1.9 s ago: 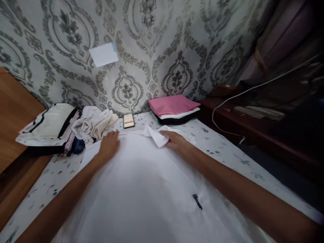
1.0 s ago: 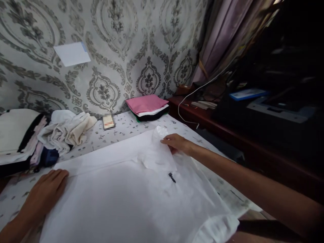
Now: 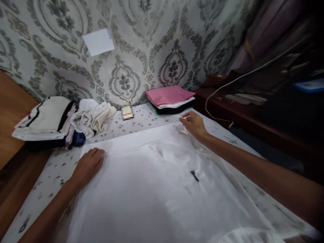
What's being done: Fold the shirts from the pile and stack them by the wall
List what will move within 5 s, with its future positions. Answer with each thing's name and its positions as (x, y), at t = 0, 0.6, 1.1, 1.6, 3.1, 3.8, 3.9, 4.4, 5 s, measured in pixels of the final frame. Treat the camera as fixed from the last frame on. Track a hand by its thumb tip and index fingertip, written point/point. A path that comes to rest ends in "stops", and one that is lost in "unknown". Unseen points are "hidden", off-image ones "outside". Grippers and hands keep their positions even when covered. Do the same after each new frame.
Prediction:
white shirt with small dark logo: (152, 186) (149, 188) (143, 183) (141, 180) (158, 182) (162, 187) (165, 186) (169, 185) (164, 181)
left hand: (101, 157)/(104, 153) (79, 159)/(81, 158) (89, 152)/(91, 148) (90, 159)/(91, 151) (189, 168)/(190, 158) (158, 159)/(161, 157) (158, 165)/(162, 159) (154, 153)/(153, 155) (145, 151)/(134, 139)

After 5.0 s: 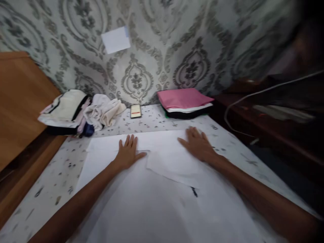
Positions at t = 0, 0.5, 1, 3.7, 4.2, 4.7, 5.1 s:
white shirt with small dark logo: (159, 186) (151, 184) (146, 192) (137, 167) (145, 170) (148, 169) (146, 166)
left hand: (145, 152)/(137, 139) (101, 142)/(99, 136) (98, 144)/(96, 138) unknown
right hand: (179, 138)/(185, 130) (176, 139)/(182, 130) (185, 140)/(187, 131) (239, 191)/(239, 199) (241, 192)/(238, 199) (248, 192)/(234, 191) (254, 200)/(240, 197)

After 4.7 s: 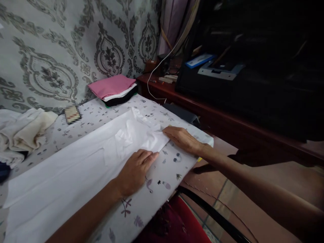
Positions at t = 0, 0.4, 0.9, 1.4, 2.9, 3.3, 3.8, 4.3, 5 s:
white shirt with small dark logo: (101, 162) (96, 161) (100, 166) (105, 164) (111, 155) (112, 155) (111, 157) (106, 158) (106, 162)
left hand: (145, 164)/(158, 155) (131, 155)/(139, 151) (104, 143)/(102, 146) (122, 128)/(124, 125) (121, 113)/(121, 114) (120, 114)/(119, 115) (122, 116)/(121, 117) (123, 116)/(123, 118) (109, 132)/(110, 124)
right hand: (165, 132)/(162, 136) (168, 135)/(164, 138) (158, 144)/(154, 144) (165, 132)/(162, 134) (168, 135)/(163, 136) (168, 135)/(165, 134) (170, 133)/(169, 137) (168, 136)/(168, 138) (120, 128)/(117, 126)

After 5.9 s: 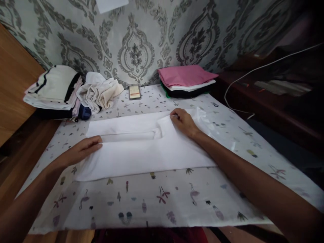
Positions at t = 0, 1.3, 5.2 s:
white shirt with small dark logo: (154, 145) (148, 142) (150, 143)
left hand: (104, 145)/(99, 151) (88, 147)/(84, 150) (84, 152)/(84, 151)
right hand: (172, 117)/(171, 118) (167, 119)/(167, 117) (174, 163)/(166, 159)

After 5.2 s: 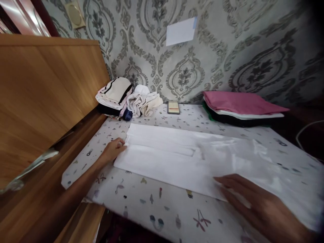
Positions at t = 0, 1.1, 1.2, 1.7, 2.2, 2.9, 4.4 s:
white shirt with small dark logo: (195, 159) (197, 159) (196, 158) (196, 162) (194, 161) (190, 158) (216, 165)
left hand: (126, 146)/(125, 145) (128, 154)/(133, 149) (127, 148)/(131, 146) (128, 133)/(130, 135) (131, 128)/(134, 125) (129, 124)/(131, 123) (192, 135)/(193, 134)
right hand: (224, 190)/(213, 182) (167, 151)/(164, 153) (166, 149)/(164, 152) (174, 141)/(170, 143) (158, 138)/(158, 131) (129, 162)/(132, 158) (197, 179)/(191, 175)

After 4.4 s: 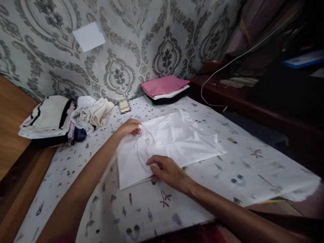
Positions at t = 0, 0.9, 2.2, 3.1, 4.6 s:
left hand: (141, 128)/(143, 127) (143, 121)/(142, 124) (141, 164)/(139, 148) (118, 131)/(118, 133) (118, 196)/(128, 193)
right hand: (151, 168)/(147, 166) (162, 160)/(152, 155) (132, 131)/(131, 127) (118, 162)/(118, 149) (119, 152)/(119, 145)

